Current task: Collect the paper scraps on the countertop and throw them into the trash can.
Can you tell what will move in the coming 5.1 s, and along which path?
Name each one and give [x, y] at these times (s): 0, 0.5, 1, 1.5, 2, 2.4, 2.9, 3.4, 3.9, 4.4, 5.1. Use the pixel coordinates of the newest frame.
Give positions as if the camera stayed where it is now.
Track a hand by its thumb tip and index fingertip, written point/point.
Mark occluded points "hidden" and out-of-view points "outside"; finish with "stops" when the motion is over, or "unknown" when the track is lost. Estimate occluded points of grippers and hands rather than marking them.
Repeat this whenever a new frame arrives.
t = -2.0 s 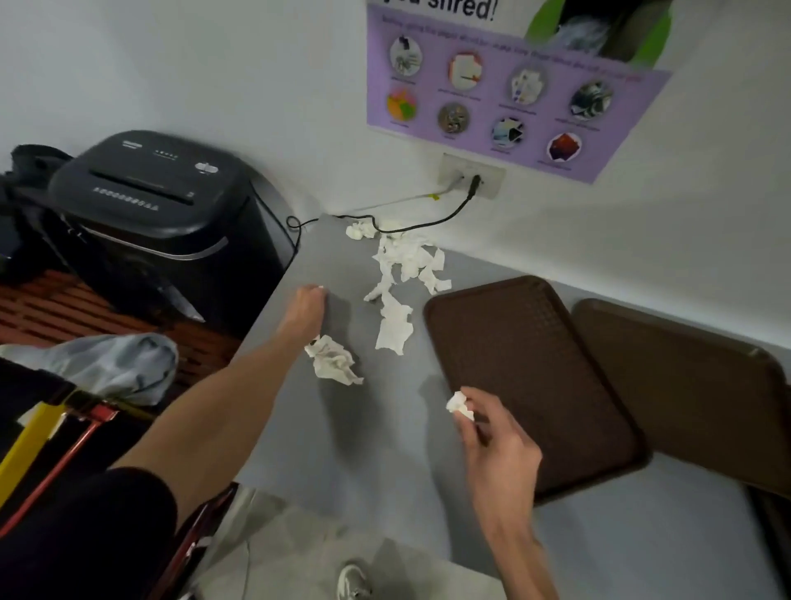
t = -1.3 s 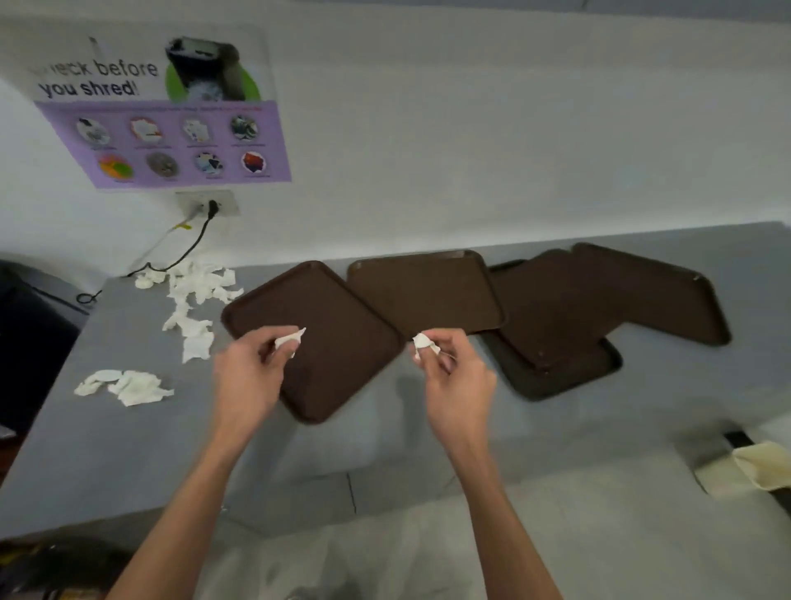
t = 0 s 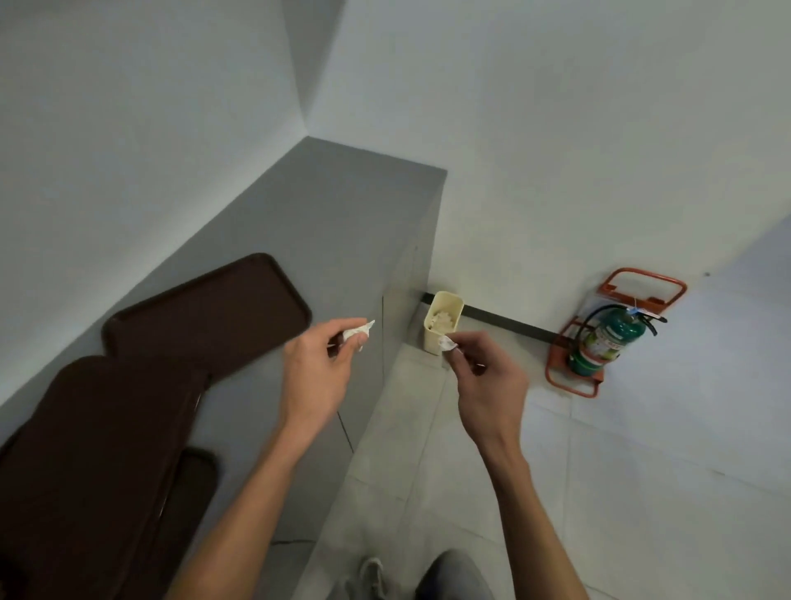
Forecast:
small crumpled white paper scrap: [446, 343] [500, 259] [491, 249] [468, 285] hidden hidden hidden hidden hidden hidden hidden
small folded white paper scrap: [357, 332] [438, 244] [457, 236] [449, 279] hidden hidden hidden hidden hidden hidden hidden
left hand: [363, 335]/[365, 322] [441, 246]/[444, 239] [460, 239]/[456, 235] [450, 282]/[451, 278] [446, 305]/[445, 300] [443, 296]/[441, 288] [444, 257]/[435, 239] [392, 322]/[363, 306] outside unknown
right hand: [449, 347]/[449, 342] [500, 265]/[500, 256] [493, 251]/[492, 246] [471, 286]/[468, 284] [452, 309]/[451, 303] [457, 292]/[456, 287] [472, 236]/[468, 230] [441, 260]/[429, 250] outside/[251, 578] outside unknown

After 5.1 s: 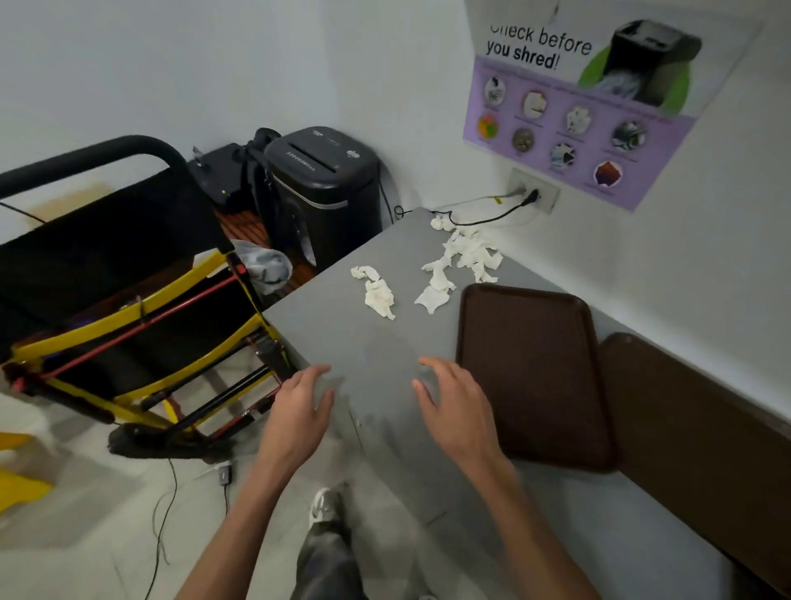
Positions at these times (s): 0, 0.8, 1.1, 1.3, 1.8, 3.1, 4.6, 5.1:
curved white paper scrap: [365, 272] [373, 274] [369, 287] [368, 291] [431, 342] hidden outside outside
long crumpled white paper scrap: [379, 298] [375, 291] [381, 308] [404, 320] [480, 373] hidden outside outside
left hand: [331, 392]/[327, 370] [367, 275]/[376, 265] [366, 286]/[366, 290] [359, 287]/[370, 288] [431, 335]/[436, 336] unknown
right hand: [420, 381]/[423, 362] [370, 293]/[373, 275] [386, 314]/[384, 310] [398, 327]/[400, 322] [481, 385]/[479, 379] unknown

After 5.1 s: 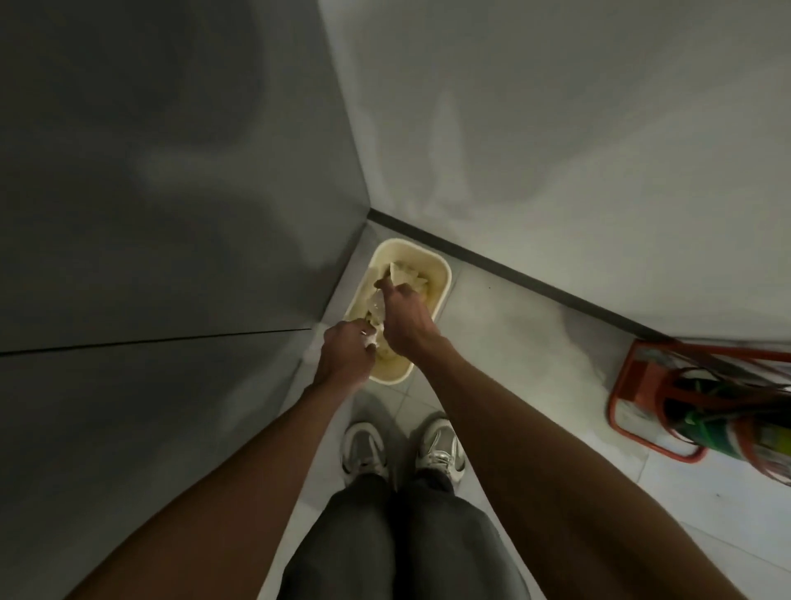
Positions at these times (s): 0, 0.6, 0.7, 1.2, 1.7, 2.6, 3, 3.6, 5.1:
left hand: [371, 346]/[375, 333] [303, 403]/[299, 350] [230, 473]/[216, 389] unknown
right hand: [389, 318]/[381, 282] [398, 362]/[393, 293] [381, 430]/[372, 327] unknown

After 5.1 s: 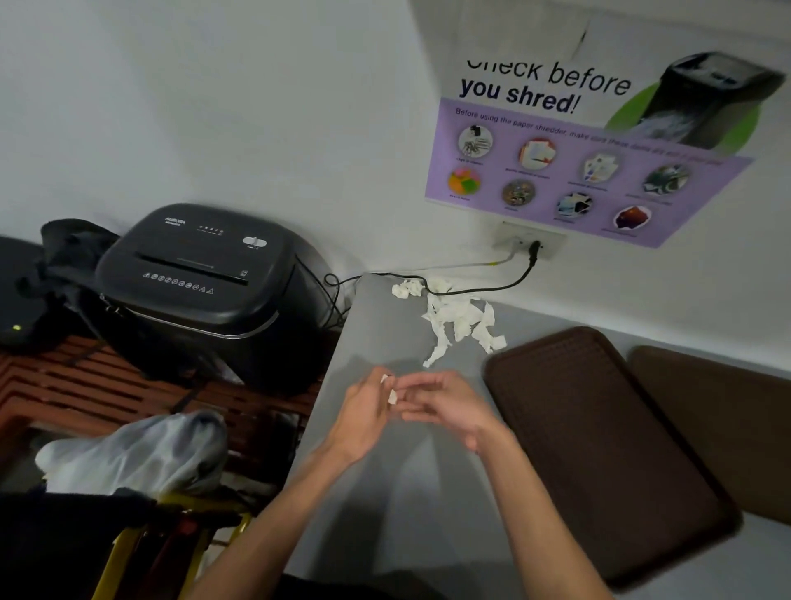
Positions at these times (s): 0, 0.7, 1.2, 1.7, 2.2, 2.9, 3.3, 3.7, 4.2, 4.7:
wide white paper scrap: [391, 391] [369, 387] [449, 427] outside outside outside outside outside outside hidden
small torn white paper scrap: [489, 339] [448, 366] [567, 461] outside outside outside outside outside outside hidden
left hand: [390, 381]/[392, 390] [364, 389]/[382, 393] [475, 456]/[486, 446] outside outside outside outside outside outside outside
right hand: [407, 400]/[395, 390] [466, 378]/[455, 371] [560, 474]/[571, 460] outside outside outside outside outside outside outside

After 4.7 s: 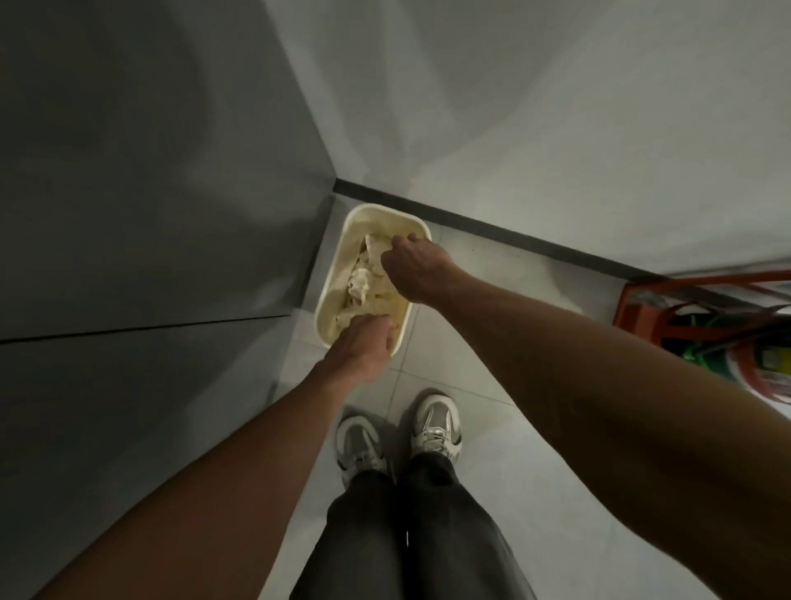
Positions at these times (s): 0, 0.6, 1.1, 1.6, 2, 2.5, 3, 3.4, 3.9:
left hand: [383, 340]/[388, 346] [202, 477]/[204, 387] unknown
right hand: [394, 267]/[390, 259] [357, 347]/[321, 250] unknown

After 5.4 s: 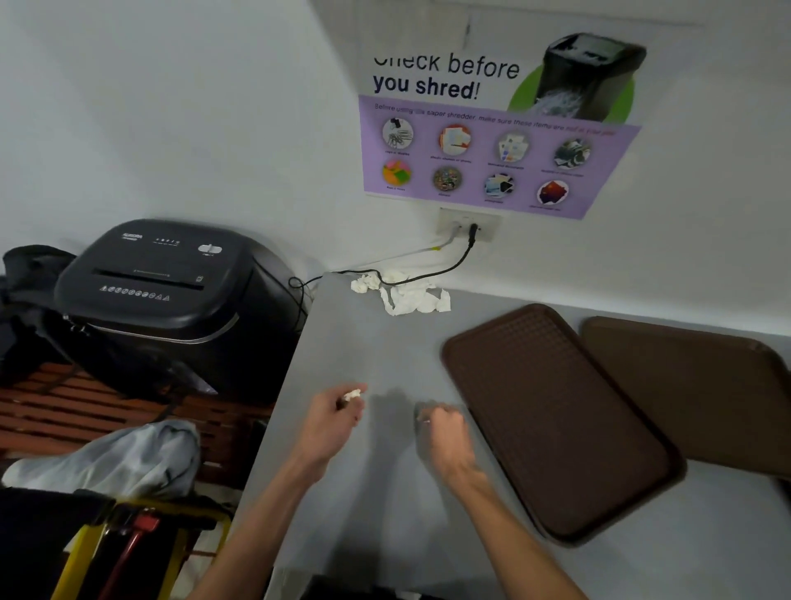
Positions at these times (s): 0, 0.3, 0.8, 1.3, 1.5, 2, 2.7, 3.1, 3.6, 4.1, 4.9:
narrow white paper scrap: [352, 396] [440, 436] outside outside outside outside outside outside outside hidden hidden
tiny white paper scrap: [424, 418] [518, 460] outside outside outside outside outside outside outside hidden hidden
left hand: [360, 400]/[368, 391] [438, 430]/[458, 434] outside outside outside outside outside outside outside outside outside
right hand: [432, 426]/[422, 423] [512, 460]/[512, 453] outside outside outside outside outside outside outside outside outside

